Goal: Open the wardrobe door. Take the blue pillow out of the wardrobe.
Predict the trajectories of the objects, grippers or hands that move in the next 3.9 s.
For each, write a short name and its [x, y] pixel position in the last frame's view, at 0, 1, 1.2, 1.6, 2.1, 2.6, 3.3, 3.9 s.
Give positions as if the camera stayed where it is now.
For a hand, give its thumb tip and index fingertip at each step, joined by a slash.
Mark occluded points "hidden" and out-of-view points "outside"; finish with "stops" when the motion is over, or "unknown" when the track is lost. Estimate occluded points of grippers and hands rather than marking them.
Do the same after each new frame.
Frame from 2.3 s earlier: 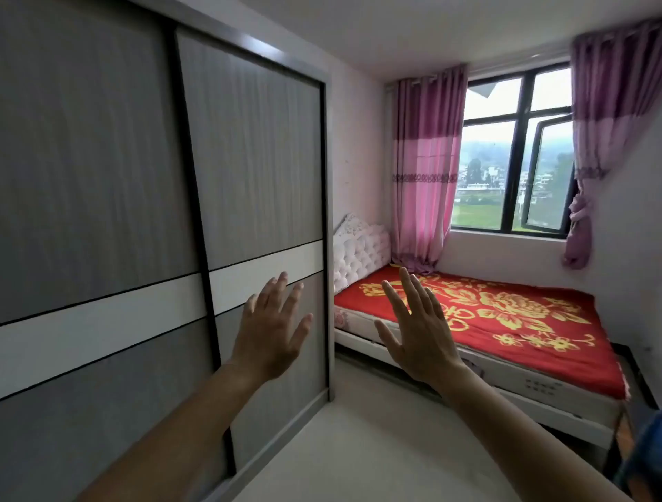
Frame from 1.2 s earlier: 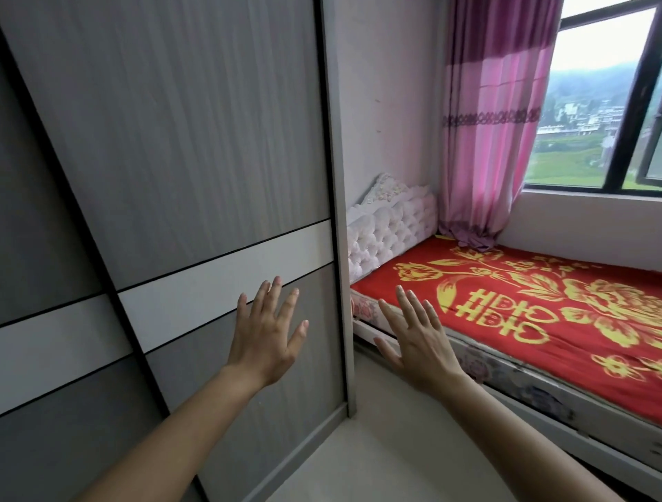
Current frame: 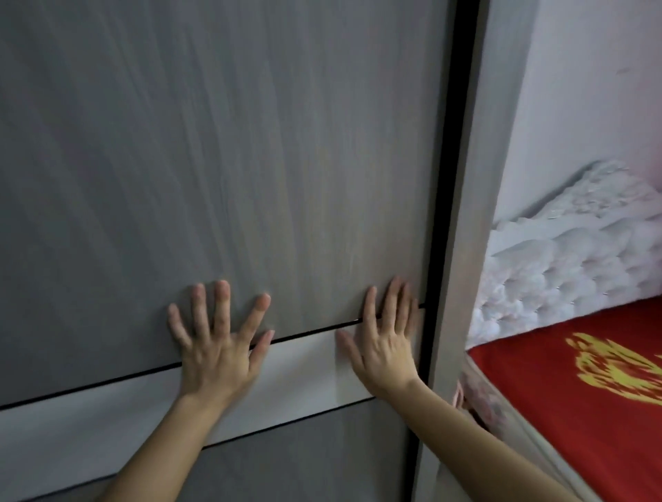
gray sliding wardrobe door with white stripe: [238, 300] [120, 345] [47, 369] outside outside outside stops
left hand: [270, 327]/[260, 289] [139, 355]/[112, 316] [60, 380]/[31, 333] outside outside [118, 373]/[116, 325] [263, 409]/[255, 388] [275, 467]/[270, 446]
right hand: [345, 327]/[376, 283] [288, 325]/[330, 277] [241, 359]/[271, 306] [153, 416]/[171, 363] [42, 444]/[77, 419] [196, 419]/[213, 408] [321, 407]/[328, 385] [310, 479]/[316, 449]

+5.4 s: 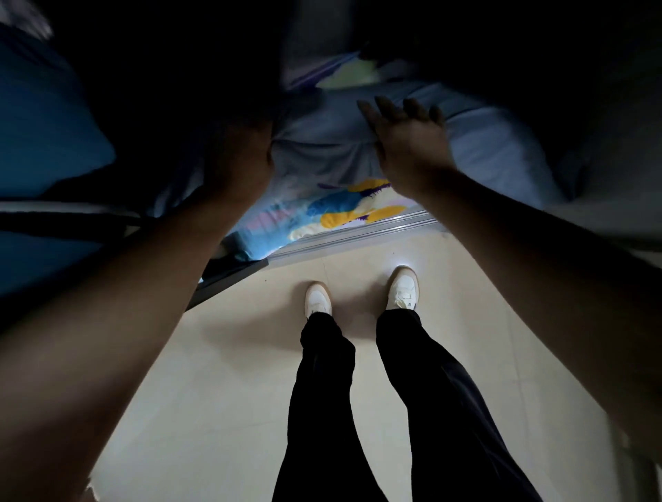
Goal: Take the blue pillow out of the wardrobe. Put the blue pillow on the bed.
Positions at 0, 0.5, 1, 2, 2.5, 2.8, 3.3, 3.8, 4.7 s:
blue pillow: [357, 150] [392, 296] [442, 456] hidden hidden hidden hidden outside outside
left hand: [259, 138]/[259, 116] [265, 284]/[285, 274] [289, 461]/[336, 418] unknown
right hand: [379, 142]/[366, 97] [417, 349]/[418, 306] outside unknown

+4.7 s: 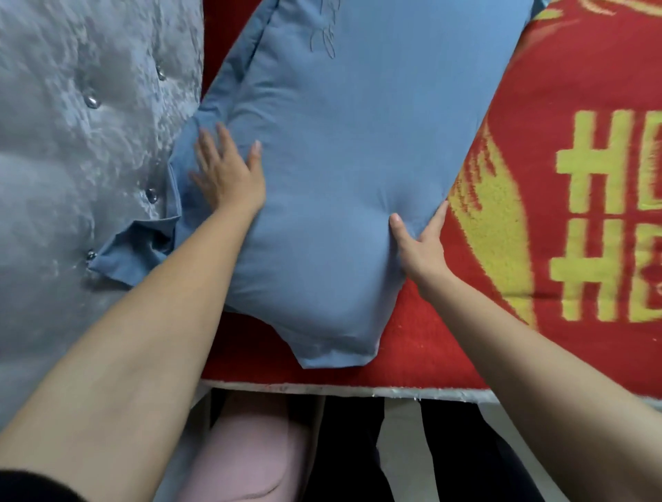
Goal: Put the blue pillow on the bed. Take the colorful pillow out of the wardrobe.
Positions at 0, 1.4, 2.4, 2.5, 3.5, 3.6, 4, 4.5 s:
blue pillow: [346, 145] [307, 90] [322, 123] stops
left hand: [258, 149]/[225, 133] [273, 204]/[252, 186] unknown
right hand: [393, 218]/[443, 201] [373, 221]/[387, 178] unknown

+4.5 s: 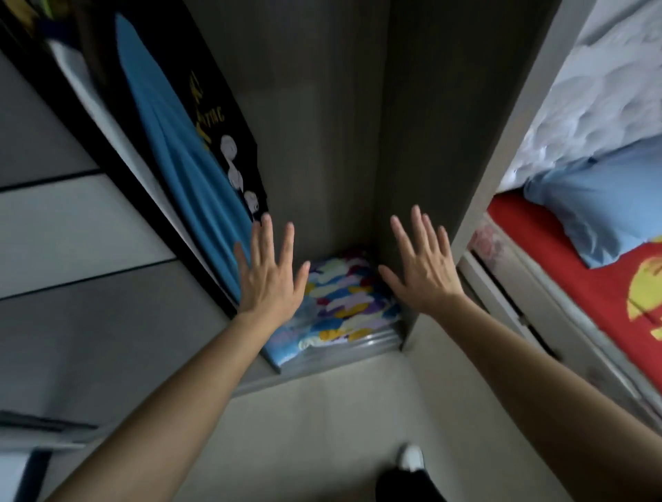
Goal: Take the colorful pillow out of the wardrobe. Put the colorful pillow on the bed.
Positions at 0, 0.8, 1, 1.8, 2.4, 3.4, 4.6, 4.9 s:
colorful patterned pillow: [331, 305] [331, 305] [331, 305] [317, 305] [317, 314] [427, 376] outside outside
left hand: [306, 262]/[285, 224] [320, 300]/[307, 286] [316, 325]/[305, 310] [305, 320]/[306, 317] [304, 321]/[309, 303] [409, 358]/[426, 343] outside outside
right hand: [382, 266]/[400, 218] [354, 285]/[358, 262] [350, 317]/[353, 296] [339, 323]/[339, 302] [340, 316]/[330, 303] [463, 399]/[459, 364] outside outside

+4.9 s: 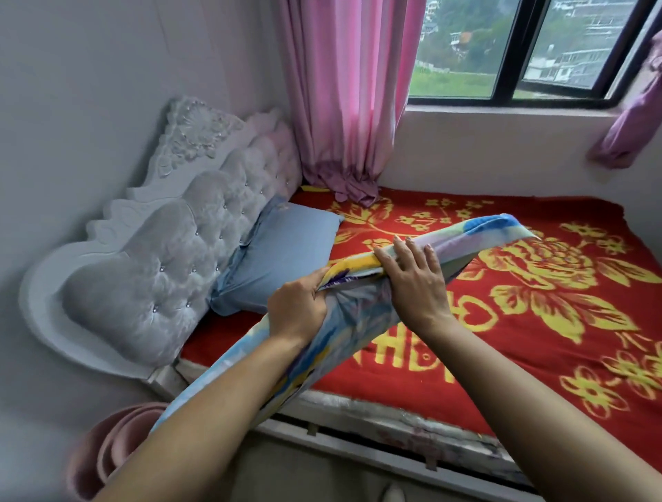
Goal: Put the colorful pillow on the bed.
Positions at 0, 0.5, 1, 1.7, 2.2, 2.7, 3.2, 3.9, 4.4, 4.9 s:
colorful patterned pillow: [346, 311] [319, 245] [291, 223] [300, 221] [289, 244] [283, 256] [294, 252] [292, 253] [293, 247] [290, 247]
left hand: [322, 287]/[329, 264] [302, 211]/[309, 199] [275, 191]/[281, 184] [266, 166]/[267, 174] [262, 200]/[261, 202] [261, 238]/[246, 245] [267, 235]/[261, 245] [262, 237]/[249, 254] [255, 245]/[245, 248] [266, 260]/[263, 251]
right hand: [391, 274]/[381, 244] [350, 206]/[346, 186] [313, 204]/[330, 186] [350, 224]/[352, 240] [339, 219]/[342, 230] [313, 248]/[323, 268] [321, 246]/[323, 254] [322, 250]/[333, 266] [322, 247]/[337, 250] [285, 267]/[302, 259]

